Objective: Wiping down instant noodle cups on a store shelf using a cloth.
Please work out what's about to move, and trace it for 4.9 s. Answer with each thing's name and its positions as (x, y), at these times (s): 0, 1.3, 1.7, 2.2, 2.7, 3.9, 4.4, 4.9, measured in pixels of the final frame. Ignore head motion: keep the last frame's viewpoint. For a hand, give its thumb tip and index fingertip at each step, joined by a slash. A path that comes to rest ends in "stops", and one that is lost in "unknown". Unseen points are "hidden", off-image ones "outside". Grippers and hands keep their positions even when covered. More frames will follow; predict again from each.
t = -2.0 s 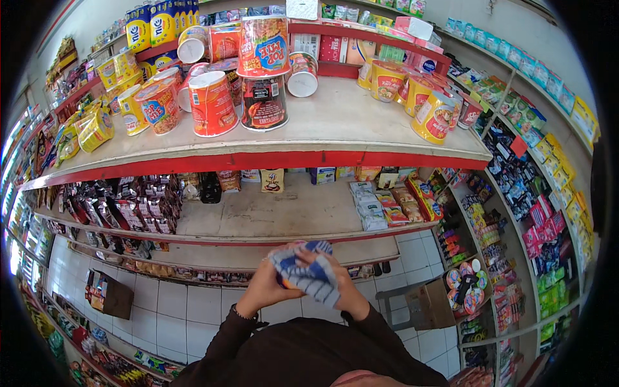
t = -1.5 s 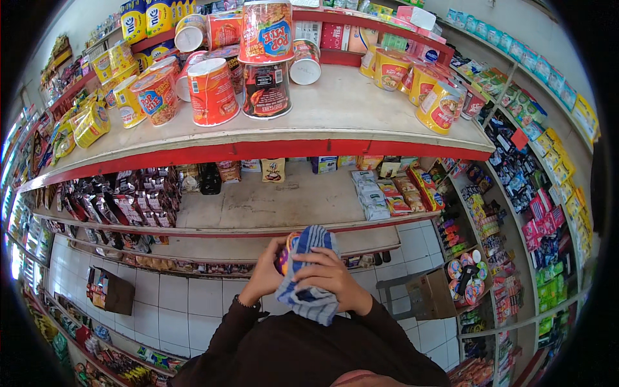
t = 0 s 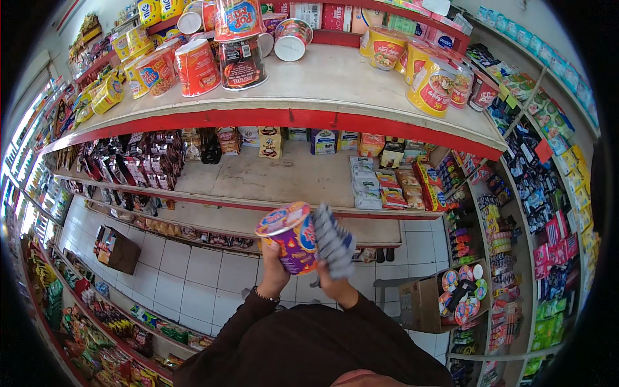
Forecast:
blue and white striped cloth: (333, 242) (317, 275) (358, 242) (369, 259) (360, 225) (337, 139) stops
purple Pop Mie noodle cup: (290, 239) (295, 237) (316, 248) (343, 244) (328, 186) (347, 32) stops
left hand: (268, 242)/(280, 220) (297, 246)/(275, 225) (313, 253)/(291, 229) (362, 275)/(300, 222) (344, 214)/(285, 158) (350, 33)/(327, 19) (347, 47)/(321, 17) (348, 47)/(323, 17)
right hand: (319, 255)/(319, 232) (319, 268)/(321, 245) (339, 259)/(337, 237) (369, 248)/(349, 242) (360, 226)/(361, 210) (356, 132)/(357, 120) (352, 127)/(355, 124) (353, 128)/(355, 125)

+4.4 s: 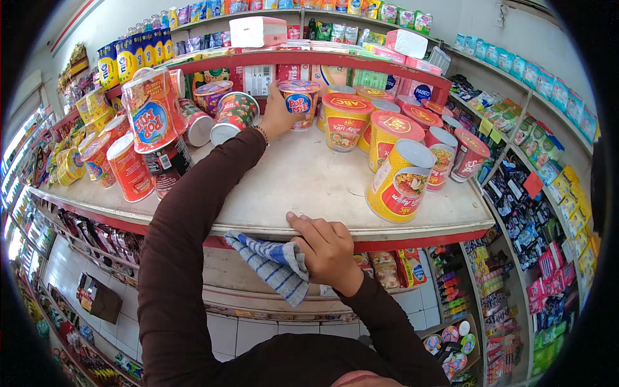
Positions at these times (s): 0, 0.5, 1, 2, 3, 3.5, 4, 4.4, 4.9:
blue and white striped cloth: (275, 264) (273, 265) (272, 265) (276, 261) (275, 256) (343, 275) (321, 320) (300, 333) (289, 334)
purple Pop Mie noodle cup: (213, 97) (213, 97) (213, 97) (204, 92) (237, 53) (233, 207) (283, 279) (274, 283) (276, 298)
left hand: (309, 116)/(279, 80) (310, 115)/(282, 79) (309, 115)/(280, 76) (237, 83)/(203, 72) (267, 57)/(219, 39) (217, 218)/(164, 171) (287, 300)/(238, 241) (266, 300)/(244, 254) (287, 317)/(251, 275)
right hand: (297, 244)/(301, 240) (297, 246)/(301, 242) (297, 246)/(300, 241) (296, 244)/(303, 239) (300, 240)/(301, 231) (328, 270)/(330, 248) (314, 301)/(320, 275) (296, 332)/(300, 316) (279, 341)/(298, 318)

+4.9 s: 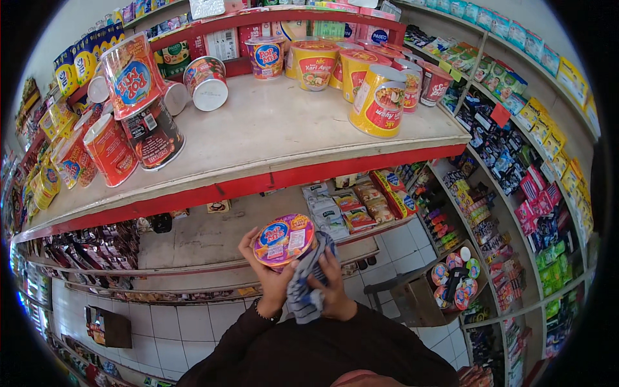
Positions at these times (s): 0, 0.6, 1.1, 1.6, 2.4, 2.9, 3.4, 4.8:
blue and white striped cloth: (308, 281) (331, 256) (318, 261) (324, 262) (329, 252) (338, 236) (296, 276) (330, 247)
purple Pop Mie noodle cup: (284, 246) (291, 254) (284, 257) (285, 257) (287, 251) (301, 253) (285, 250) (295, 260)
left hand: (302, 261)/(252, 230) (298, 258)/(261, 234) (288, 257)/(256, 237) (293, 258)/(258, 234) (297, 259)/(269, 234) (289, 254)/(271, 237) (280, 250)/(272, 238) (291, 254)/(276, 241)
right hand: (299, 293)/(312, 260) (305, 275)/(308, 247) (306, 266)/(303, 245) (303, 271)/(309, 244) (307, 267)/(314, 242) (318, 254)/(321, 233) (293, 289)/(290, 268) (314, 262)/(312, 241)

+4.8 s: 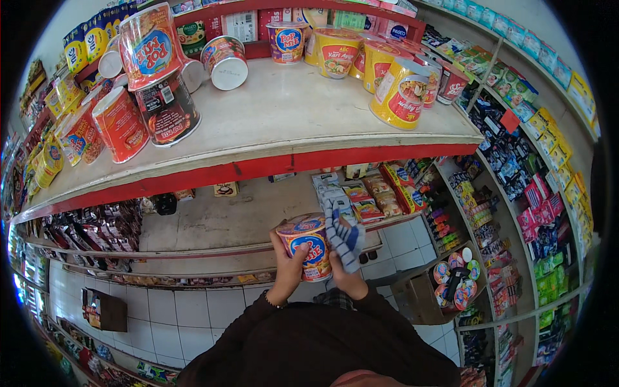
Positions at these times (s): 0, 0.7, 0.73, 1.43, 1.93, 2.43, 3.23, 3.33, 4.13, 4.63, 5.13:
blue and white striped cloth: (343, 236) (307, 276) (307, 276) (312, 266) (338, 262) (307, 280) (332, 270) (342, 258) (358, 266) (375, 265) (388, 280)
purple Pop Mie noodle cup: (306, 248) (286, 231) (286, 231) (293, 239) (300, 245) (286, 238) (297, 259) (299, 261) (310, 261) (344, 280) (359, 298)
left hand: (303, 241)/(287, 228) (279, 231)/(262, 222) (280, 232)/(263, 223) (287, 242)/(268, 231) (287, 249)/(273, 224) (283, 246)/(262, 227) (288, 257)/(279, 237) (292, 261)/(282, 239) (318, 274)/(283, 250) (357, 297)/(317, 267) (367, 313)/(329, 284)
right hand: (326, 250)/(326, 229) (302, 288)/(297, 268) (302, 286)/(300, 264) (307, 274)/(313, 248) (322, 269)/(318, 249) (306, 286)/(300, 273) (319, 271)/(319, 252) (323, 269)/(321, 249) (342, 280)/(342, 256) (372, 272)/(359, 261) (376, 292)/(367, 277)

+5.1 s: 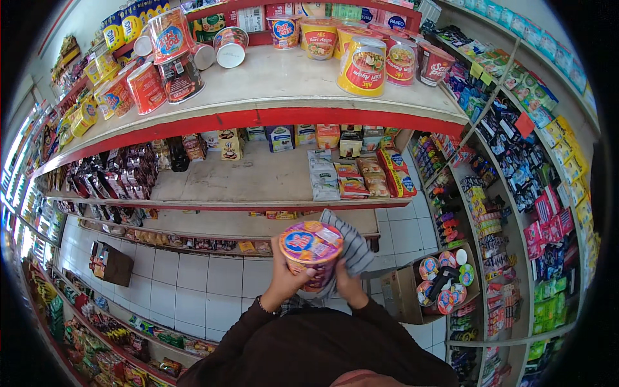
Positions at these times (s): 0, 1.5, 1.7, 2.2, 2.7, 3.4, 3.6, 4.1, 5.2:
blue and white striped cloth: (350, 248) (349, 254) (331, 263) (339, 262) (333, 270) (325, 282) (335, 259) (314, 266) (227, 235)
purple Pop Mie noodle cup: (311, 253) (311, 237) (291, 238) (298, 243) (304, 246) (296, 244) (299, 258) (291, 260) (199, 237)
left hand: (314, 269)/(288, 235) (305, 255)/(271, 226) (308, 260)/(269, 232) (318, 269)/(280, 227) (317, 273)/(283, 229) (299, 259)/(271, 228) (304, 263)/(281, 238) (290, 254)/(277, 234) (189, 233)/(189, 216)
right hand: (334, 255)/(331, 241) (317, 271)/(331, 240) (309, 273)/(329, 236) (324, 273)/(329, 246) unknown

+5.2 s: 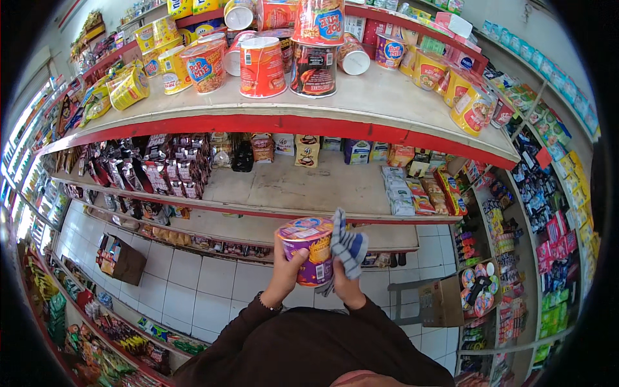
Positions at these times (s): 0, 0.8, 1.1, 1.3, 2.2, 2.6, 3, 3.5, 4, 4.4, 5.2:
blue and white striped cloth: (347, 248) (325, 281) (375, 249) (366, 268) (433, 256) (440, 251) (446, 260) (433, 278) (432, 281) (421, 279) (437, 239)
purple Pop Mie noodle cup: (309, 251) (296, 239) (334, 258) (331, 243) (406, 257) (414, 261) (410, 261) (409, 256) (413, 255) (401, 252) (408, 245)
left hand: (301, 247)/(290, 226) (292, 243)/(279, 219) (333, 261)/(313, 233) (331, 249)/(310, 223) (408, 260)/(385, 240) (415, 260)/(396, 243) (411, 260)/(392, 244) (410, 257)/(394, 243) (416, 259)/(400, 245) (403, 255)/(385, 239) (411, 245)/(388, 223)
right hand: (329, 264)/(327, 247) (322, 270)/(328, 247) (358, 262)/(358, 243) (357, 266)/(358, 243) (423, 270)/(423, 252) (433, 262)/(428, 248) (433, 271)/(435, 250) (431, 279)/(433, 262) (429, 285)/(436, 267) (430, 267)/(422, 254) (422, 256)/(424, 236)

